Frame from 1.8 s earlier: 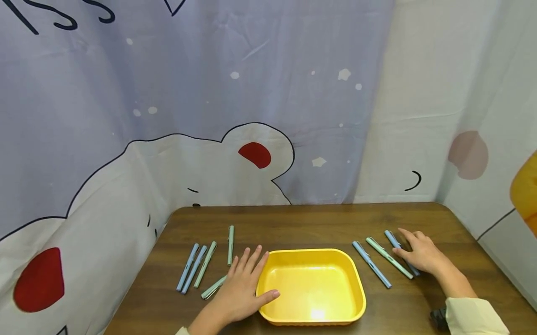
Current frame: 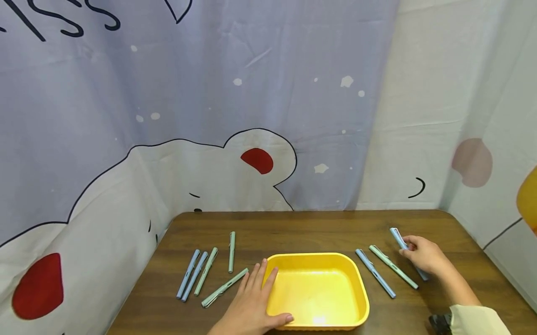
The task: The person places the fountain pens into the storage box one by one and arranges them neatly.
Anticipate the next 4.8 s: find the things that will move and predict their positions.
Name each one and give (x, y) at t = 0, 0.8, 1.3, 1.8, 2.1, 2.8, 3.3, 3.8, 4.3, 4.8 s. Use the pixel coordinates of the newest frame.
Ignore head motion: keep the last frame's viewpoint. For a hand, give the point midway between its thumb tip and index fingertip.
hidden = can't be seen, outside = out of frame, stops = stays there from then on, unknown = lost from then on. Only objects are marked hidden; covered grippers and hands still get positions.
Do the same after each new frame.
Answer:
blue fountain pen: (409, 254) (400, 253) (388, 254) (370, 260) (360, 265) (336, 275) (326, 279) (316, 283) (301, 285) (293, 287)
right hand: (394, 243) (388, 240) (377, 238) (360, 243) (349, 248) (325, 258) (316, 263) (305, 267) (291, 272) (283, 277)

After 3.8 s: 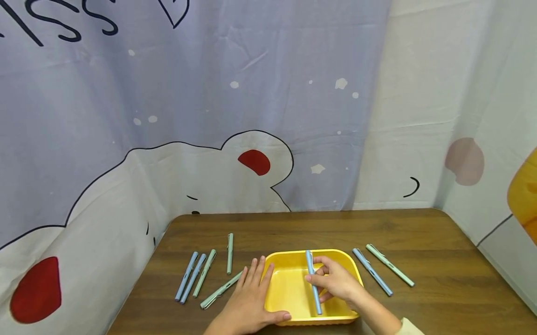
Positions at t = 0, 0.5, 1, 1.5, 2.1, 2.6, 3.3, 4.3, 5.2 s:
blue fountain pen: (314, 282) (299, 285) (291, 286) (282, 285) stops
right hand: (303, 267) (290, 272) (282, 277) (275, 280) (276, 281) (278, 281) (298, 265) (355, 238) (376, 244)

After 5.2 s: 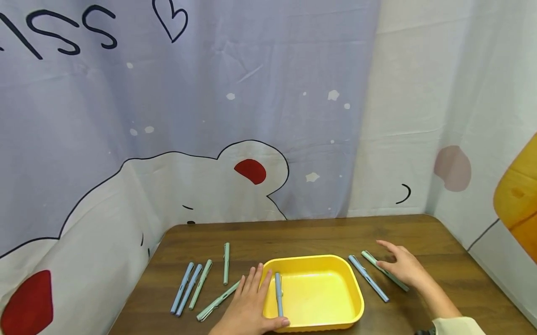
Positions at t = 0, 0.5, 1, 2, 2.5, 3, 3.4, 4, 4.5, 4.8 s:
green fountain pen: (384, 271) (384, 271) (385, 270) (386, 268) (382, 260) (378, 256) (375, 256) (366, 257) (356, 262) (348, 265)
right hand: (372, 250) (370, 256) (368, 256) (372, 258) (370, 249) (367, 246) (365, 247) (357, 246) (347, 248) (339, 253)

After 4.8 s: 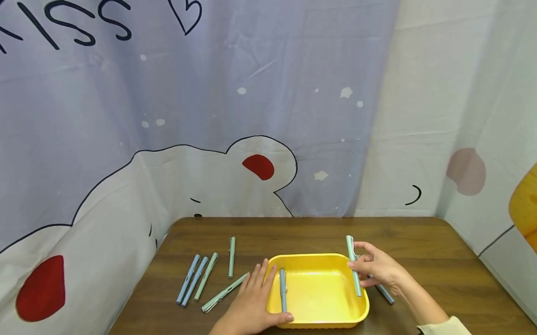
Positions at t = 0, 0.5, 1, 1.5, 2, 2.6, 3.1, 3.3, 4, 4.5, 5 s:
green fountain pen: (354, 265) (344, 271) (332, 277) (323, 284) (317, 288) (305, 291) (300, 293) (298, 293) stops
right hand: (345, 252) (335, 258) (323, 265) (315, 271) (309, 276) (298, 282) (293, 285) (291, 286) (290, 288) (301, 274) (334, 260)

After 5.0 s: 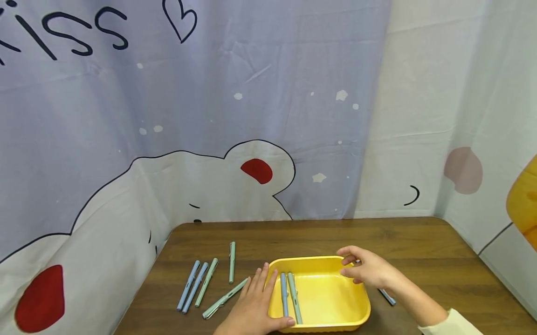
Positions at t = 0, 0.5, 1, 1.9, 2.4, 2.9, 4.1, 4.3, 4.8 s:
blue fountain pen: (375, 281) (375, 281) (375, 281) (375, 281) (376, 281) (376, 281) (376, 271) (373, 270) (362, 275)
right hand: (334, 262) (356, 256) (364, 256) (363, 264) (361, 267) (363, 271) (364, 256) (362, 256) (351, 260)

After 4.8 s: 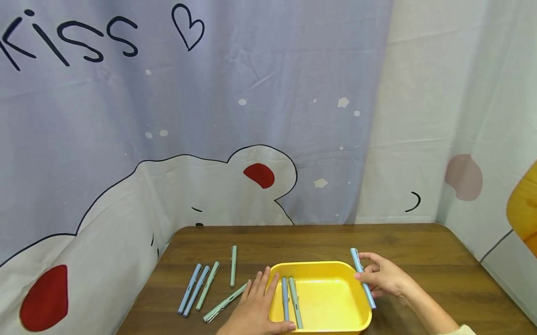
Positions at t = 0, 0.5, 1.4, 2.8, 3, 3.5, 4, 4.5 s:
blue fountain pen: (363, 278) (351, 282) (331, 291) (311, 299) (310, 300) (306, 302) stops
right hand: (352, 264) (339, 268) (321, 277) (304, 289) (303, 291) (299, 294) (300, 297) (304, 298)

